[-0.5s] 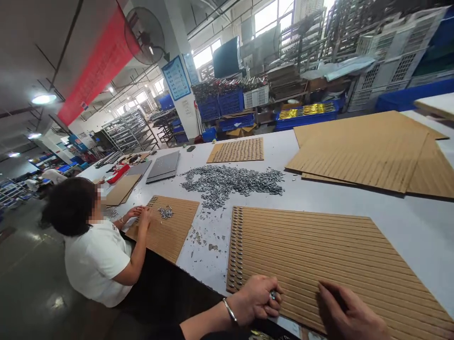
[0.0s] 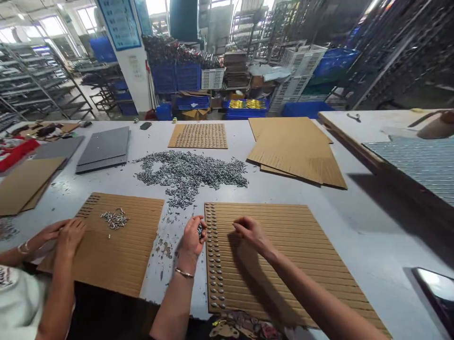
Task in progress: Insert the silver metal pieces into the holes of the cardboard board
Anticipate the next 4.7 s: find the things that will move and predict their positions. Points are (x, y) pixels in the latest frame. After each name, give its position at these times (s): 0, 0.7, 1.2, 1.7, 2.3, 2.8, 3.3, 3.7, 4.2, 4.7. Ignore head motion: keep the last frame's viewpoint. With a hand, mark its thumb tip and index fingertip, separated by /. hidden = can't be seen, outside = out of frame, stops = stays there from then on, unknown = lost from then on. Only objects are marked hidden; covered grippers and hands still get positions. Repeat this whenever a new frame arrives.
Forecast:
handful of small silver metal pieces: (200, 230) (200, 222) (202, 224) (203, 220) (201, 221) (202, 221) (201, 221) (199, 223) (194, 221) (193, 221)
left hand: (200, 218)/(201, 218) (202, 214)/(204, 210) (205, 213)/(205, 212) (211, 214)/(208, 216) (203, 212)/(205, 214) (202, 213)/(204, 214) (201, 211)/(203, 213) (200, 212)/(202, 213) (192, 210)/(195, 213) (193, 210)/(194, 209)
right hand: (233, 224)/(233, 225) (220, 205)/(219, 207) (222, 203)/(221, 203) (212, 215)/(213, 219) (223, 206)/(222, 210) (221, 206)/(220, 208) (227, 206)/(224, 205) (220, 206)/(220, 210) (210, 202)/(210, 203) (205, 205)/(203, 206)

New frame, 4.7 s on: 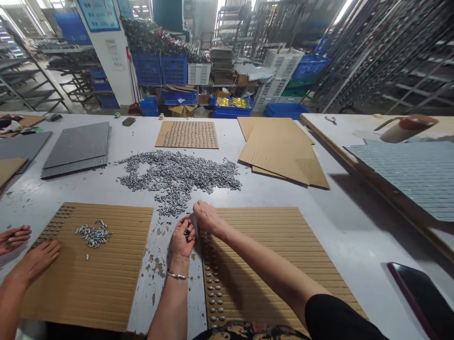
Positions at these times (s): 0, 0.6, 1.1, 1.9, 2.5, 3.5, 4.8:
left hand: (187, 221)/(187, 218) (190, 222)/(189, 218) (190, 221)/(189, 218) (192, 222)/(190, 219) (205, 227)/(202, 228) (194, 222)/(194, 221) (191, 223)/(190, 221)
right hand: (198, 212)/(196, 212) (226, 223)/(223, 224) (217, 216)/(216, 217) (216, 211)/(218, 213) (208, 226)/(210, 231) (216, 219)/(217, 224) (219, 224)/(219, 226)

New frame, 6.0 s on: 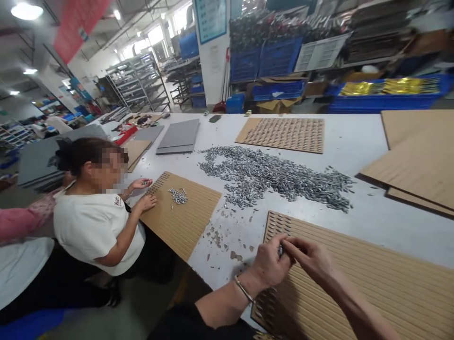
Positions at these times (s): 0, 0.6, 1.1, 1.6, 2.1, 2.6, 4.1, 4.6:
handful of small silver metal pieces: (281, 250) (259, 235) (262, 237) (272, 245) (262, 234) (269, 244) (258, 240) (265, 246)
left hand: (294, 254)/(294, 236) (263, 225)/(262, 225) (269, 226)/(266, 227) (283, 236)/(277, 237) (266, 225)/(264, 226) (279, 236)/(275, 235) (265, 229)/(264, 232) (265, 227)/(274, 235)

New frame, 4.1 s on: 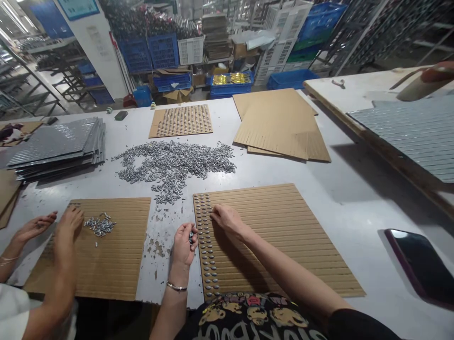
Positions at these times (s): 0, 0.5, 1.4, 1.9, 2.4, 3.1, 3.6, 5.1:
handful of small silver metal pieces: (191, 238) (196, 241) (196, 249) (197, 251) (204, 254) (191, 248) (195, 244) (191, 252)
left hand: (192, 225)/(193, 226) (191, 225)/(200, 225) (199, 236)/(200, 235) (201, 239)/(202, 235) (207, 238)/(205, 240) (196, 235)/(195, 235) (203, 240)/(200, 244) (197, 239)/(196, 235)
right hand: (213, 214)/(214, 216) (207, 225)/(205, 227) (216, 221)/(219, 227) (213, 227)/(217, 233) (209, 241)/(212, 247) (217, 227)/(218, 232) (209, 240)/(207, 243) (216, 229)/(219, 232)

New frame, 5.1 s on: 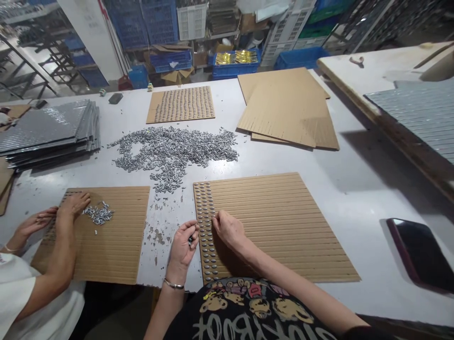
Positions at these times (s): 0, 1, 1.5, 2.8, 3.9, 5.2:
handful of small silver metal pieces: (191, 240) (193, 240) (203, 252) (191, 242) (199, 255) (210, 272)
left hand: (196, 227)/(196, 223) (192, 228)/(194, 229) (204, 238)/(207, 233) (194, 232)/(193, 230) (203, 240)/(203, 245) (209, 247)/(218, 250)
right hand: (216, 217)/(219, 220) (219, 221)/(219, 223) (214, 239)/(212, 242) (218, 227)/(219, 231) (222, 233)/(223, 239) (215, 261)/(210, 260)

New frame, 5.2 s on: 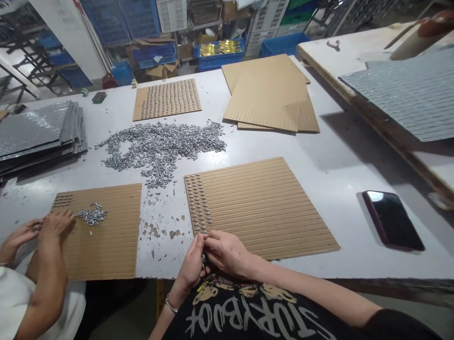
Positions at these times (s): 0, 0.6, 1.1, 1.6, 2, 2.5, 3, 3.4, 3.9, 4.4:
handful of small silver metal pieces: (204, 259) (191, 249) (193, 251) (205, 261) (208, 264) (187, 247) (193, 250) (192, 237) stops
left hand: (201, 236)/(211, 238) (194, 235)/(196, 237) (194, 236)/(197, 239) (206, 244)/(210, 251) (209, 244)/(210, 252) (187, 234)/(187, 235) (195, 239)/(196, 236) (194, 224)/(194, 223) stops
right hand: (208, 248)/(203, 248) (215, 228)/(217, 233) (214, 226)/(213, 224) (212, 250)/(216, 255) (216, 245)/(219, 250) (222, 234)/(222, 235) (231, 225)/(232, 228) (236, 211)/(234, 212) (220, 219)/(220, 221) (224, 215)/(224, 217)

